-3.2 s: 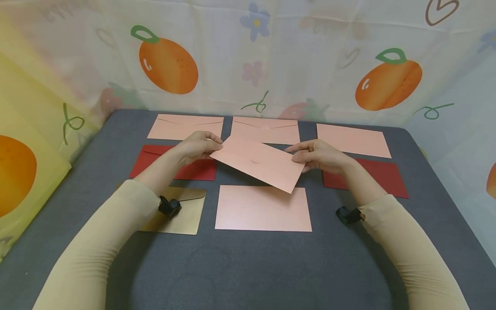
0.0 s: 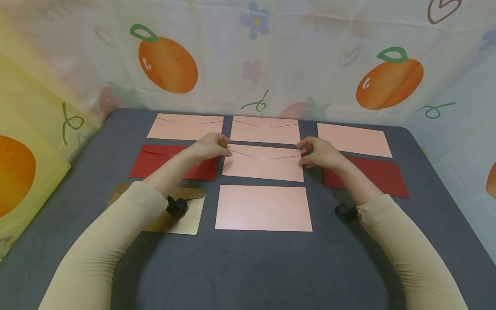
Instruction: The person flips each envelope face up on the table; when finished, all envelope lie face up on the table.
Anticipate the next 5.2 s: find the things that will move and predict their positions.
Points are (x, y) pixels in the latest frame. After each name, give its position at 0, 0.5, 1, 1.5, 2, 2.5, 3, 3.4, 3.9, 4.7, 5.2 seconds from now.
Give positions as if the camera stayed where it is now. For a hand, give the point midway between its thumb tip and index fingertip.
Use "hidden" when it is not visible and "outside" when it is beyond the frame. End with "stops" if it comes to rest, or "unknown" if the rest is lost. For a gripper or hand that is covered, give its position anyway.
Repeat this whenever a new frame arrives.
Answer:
pink envelope: (263, 208) (263, 208) (263, 208) (264, 208) (264, 206) (265, 201) (266, 196) (268, 180) (268, 173) (266, 170) (255, 182)
left hand: (227, 147) (231, 176) (224, 192) (222, 193) (221, 189) (227, 184) (228, 180) (222, 171) (220, 168) (219, 160) (221, 150)
right hand: (292, 155) (293, 171) (295, 190) (298, 197) (300, 191) (298, 184) (300, 181) (305, 173) (308, 170) (303, 165) (301, 161)

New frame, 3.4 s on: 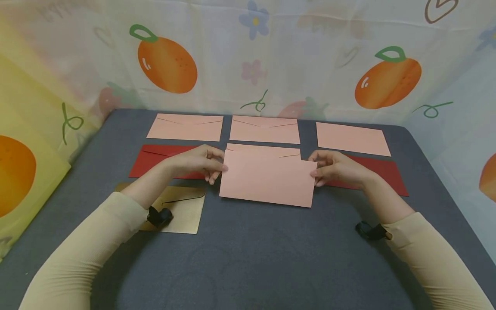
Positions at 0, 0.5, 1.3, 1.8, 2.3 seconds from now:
pink envelope: (267, 179) (268, 172) (265, 169) (254, 181) (236, 205)
left hand: (222, 170) (220, 167) (219, 160) (221, 150) (256, 156)
right hand: (305, 172) (307, 169) (302, 165) (300, 160) (268, 159)

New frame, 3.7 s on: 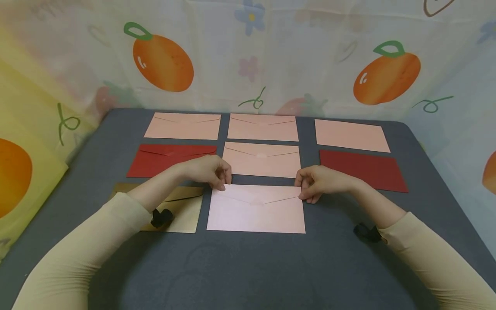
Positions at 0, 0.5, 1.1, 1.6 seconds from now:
left hand: (222, 187) (219, 188) (223, 186) (281, 144)
right hand: (294, 192) (292, 193) (291, 191) (325, 148)

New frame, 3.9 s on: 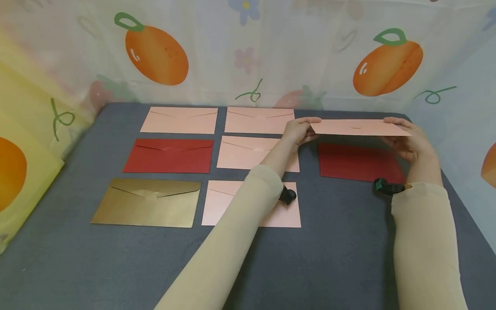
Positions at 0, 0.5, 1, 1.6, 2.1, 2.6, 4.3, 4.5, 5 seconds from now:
pink envelope: (359, 127) (348, 126) (344, 126) (339, 162) (339, 140) (342, 122) stops
left hand: (311, 122) (305, 122) (302, 116) (311, 128) (318, 126) (307, 120) (308, 133) (313, 136) (311, 149)
right hand: (379, 121) (377, 120) (376, 123) (350, 123) (358, 116) (371, 115) (380, 131) (385, 139) (395, 157)

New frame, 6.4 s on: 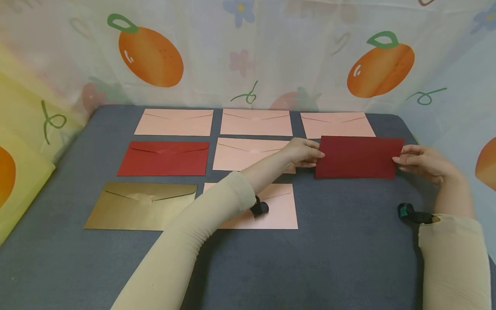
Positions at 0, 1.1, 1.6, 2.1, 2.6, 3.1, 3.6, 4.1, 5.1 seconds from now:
red envelope: (359, 158) (352, 160) (355, 151) (342, 146) (338, 150) (335, 179) (352, 167) stops
left hand: (317, 152) (305, 152) (316, 139) (323, 154) (321, 154) (322, 166) (313, 161) (307, 153) (305, 152)
right hand: (391, 157) (380, 158) (380, 157) (370, 159) (358, 164) (361, 157) (382, 161) (382, 167) (378, 164)

